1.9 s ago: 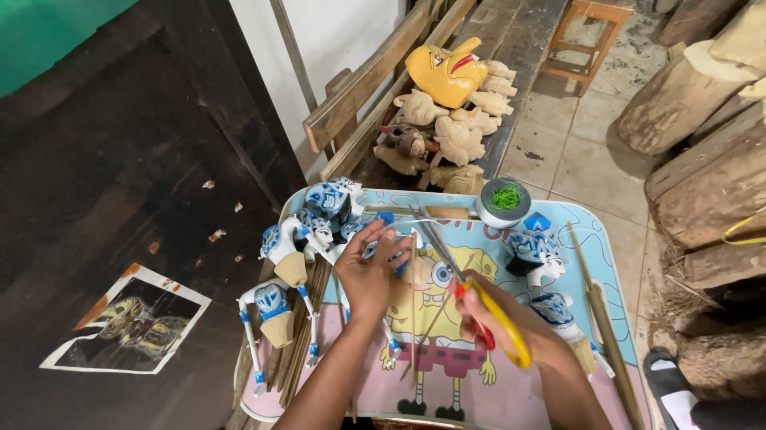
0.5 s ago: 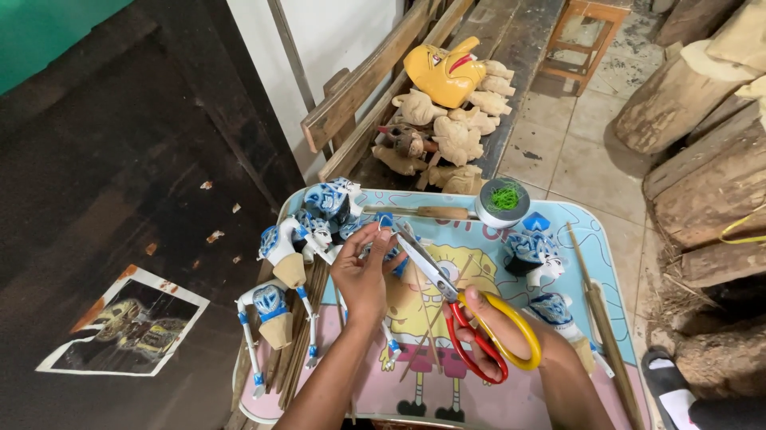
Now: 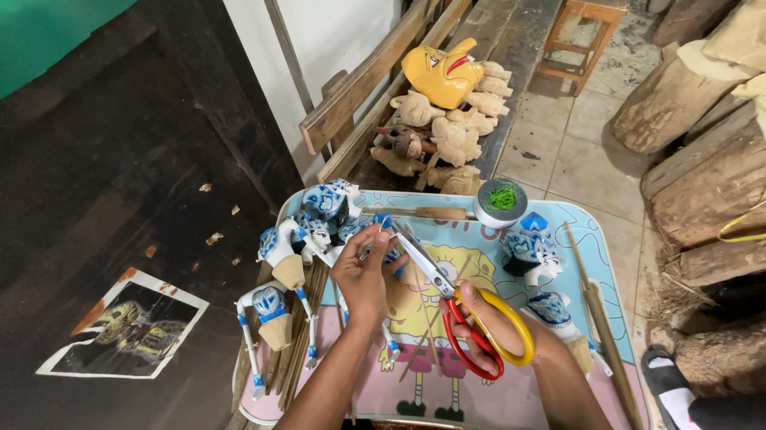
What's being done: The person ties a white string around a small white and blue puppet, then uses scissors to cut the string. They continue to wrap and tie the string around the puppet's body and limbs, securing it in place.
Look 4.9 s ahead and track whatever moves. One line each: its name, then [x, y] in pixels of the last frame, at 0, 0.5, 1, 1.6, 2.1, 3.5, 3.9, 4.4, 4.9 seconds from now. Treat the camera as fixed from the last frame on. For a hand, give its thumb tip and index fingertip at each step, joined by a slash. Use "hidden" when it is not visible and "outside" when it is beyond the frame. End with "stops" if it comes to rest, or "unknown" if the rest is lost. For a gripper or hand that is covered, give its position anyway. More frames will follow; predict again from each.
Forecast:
scissors with red and yellow handles: [457, 299] [457, 298] [457, 298] [460, 278] [456, 279] stops
white string: [382, 227] [388, 230] [382, 235] [384, 237] [410, 248] [429, 257] [422, 252] [443, 250] [449, 251]
left hand: [383, 236]/[381, 228] [379, 238]/[381, 231] [368, 236]/[370, 229] [371, 238]/[373, 234] [394, 252]/[398, 244] [426, 258]/[432, 252] [398, 240]/[403, 235] [407, 268]/[406, 245] [389, 333]/[395, 324]
right hand: [465, 283]/[448, 323] [459, 284]/[443, 320] [458, 282]/[444, 318] [446, 286]/[461, 269] [450, 294]/[471, 281] [437, 280]/[430, 249] [447, 270]/[438, 277] [473, 253]/[461, 257] [465, 255]/[453, 256]

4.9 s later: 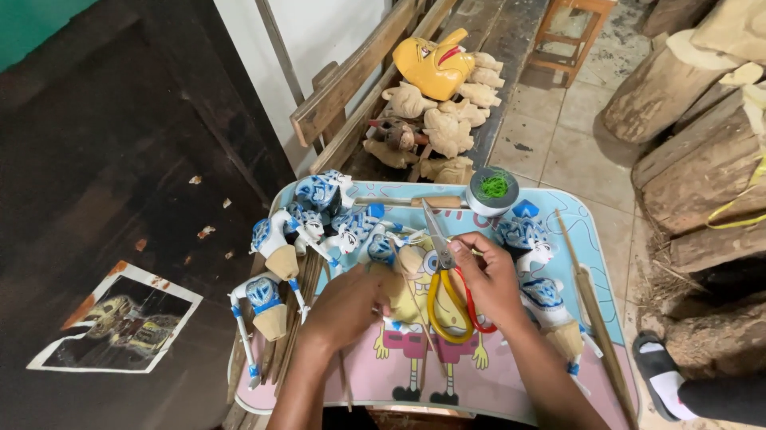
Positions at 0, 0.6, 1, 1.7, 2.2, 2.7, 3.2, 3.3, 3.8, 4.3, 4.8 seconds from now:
white and blue puppet with jointed arms: [393, 253] [404, 247] [408, 248] [396, 244] stops
white string: [440, 239] [429, 240] [431, 244] [421, 240] [419, 237] [426, 235] [431, 235] [432, 234] [432, 235] [435, 237] [436, 240]
left hand: [382, 322]/[389, 313] [415, 246]/[415, 239] [430, 260]/[418, 257] [398, 233]/[403, 227] [393, 229]/[395, 222] [390, 234]/[397, 225] [383, 236]/[393, 229] [382, 236]/[393, 230] [384, 242]/[398, 230] [385, 248]/[401, 236] [385, 250]/[402, 240]
right hand: [456, 242]/[445, 243] [449, 247]/[438, 247] [444, 255]/[433, 257] [447, 248]/[437, 252] [449, 255]/[441, 258] [457, 247]/[452, 244] [481, 242]/[470, 252] [484, 242]/[473, 250] [505, 241]/[497, 254] [490, 240]/[486, 227] [491, 237]/[488, 228]

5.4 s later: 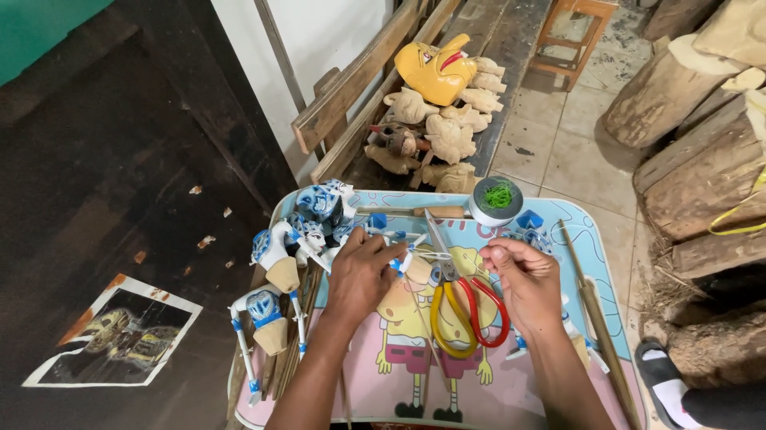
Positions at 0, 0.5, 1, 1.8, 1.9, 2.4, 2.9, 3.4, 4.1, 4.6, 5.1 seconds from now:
white and blue puppet with jointed arms: [403, 262] [407, 260] [409, 262] [411, 266] [411, 267] [418, 264] [412, 277] [404, 275] [395, 276] stops
white string: [443, 254] [440, 263] [428, 272] [430, 274] [430, 275] [432, 264] [426, 256] [408, 247] [390, 241] stops
thin bamboo control rod: [425, 325] [425, 325] [425, 325] [425, 325] [425, 325] [433, 329] [447, 335] [445, 337] hidden hidden hidden
left hand: [391, 263]/[407, 252] [410, 264]/[410, 260] [436, 275]/[431, 262] [433, 269]/[435, 270] [434, 270]/[435, 270] [423, 264]/[432, 248] [417, 259]/[415, 235] [401, 249]/[402, 229] [382, 238]/[388, 223] stops
right hand: [494, 249]/[491, 238] [462, 259]/[453, 262] [437, 265]/[431, 272] [435, 273]/[427, 274] [435, 274]/[427, 275] [439, 265]/[433, 266] [428, 257]/[426, 256] [416, 248]/[411, 245] [396, 239]/[392, 238] stops

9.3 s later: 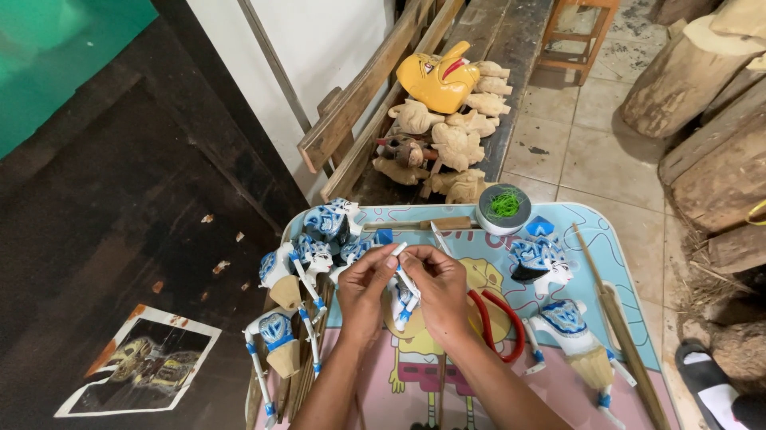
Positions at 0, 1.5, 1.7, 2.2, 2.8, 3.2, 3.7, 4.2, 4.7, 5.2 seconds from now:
white string: [397, 258] [398, 270] [399, 270] [391, 271] [378, 277] [378, 280] [417, 265] [411, 273] [409, 275] [414, 278]
thin bamboo control rod: hidden [452, 365] [453, 360] [456, 353] stops
left hand: [395, 258]/[398, 243] [399, 262]/[401, 253] [401, 262]/[403, 257] [390, 258]/[398, 267] [335, 251]/[340, 252] [320, 252]/[332, 255] [361, 256]/[362, 256] [386, 261]/[391, 257] [408, 286]/[405, 260] [410, 277]/[407, 285]
right hand: [399, 253]/[398, 255] [402, 271]/[410, 242] [405, 273]/[410, 245] [409, 268]/[401, 261] [403, 288]/[399, 279] [411, 287]/[407, 278] [454, 250]/[454, 265] [433, 262]/[431, 246] [421, 273]/[415, 268] [419, 273]/[409, 269]

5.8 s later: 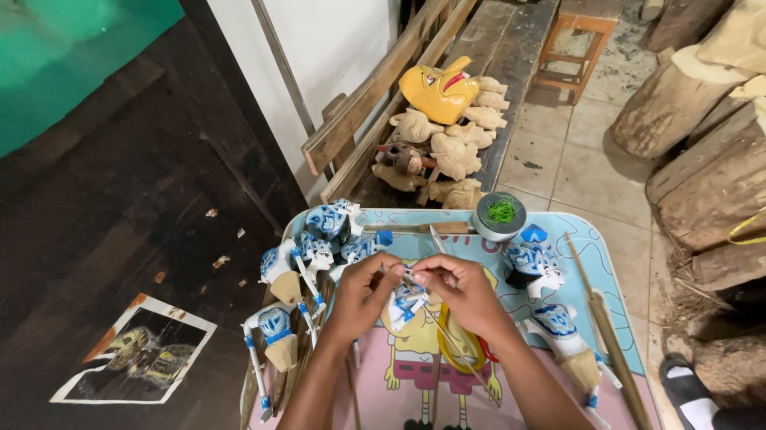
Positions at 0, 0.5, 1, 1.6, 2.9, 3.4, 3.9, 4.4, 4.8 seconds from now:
left hand: [402, 264]/[405, 278] [395, 257]/[397, 263] [401, 267]/[397, 238] [400, 264]/[405, 265] [417, 272]/[417, 270] [411, 268]/[415, 263] [408, 268]/[409, 271] [408, 269]/[411, 269] [406, 277]/[418, 268]

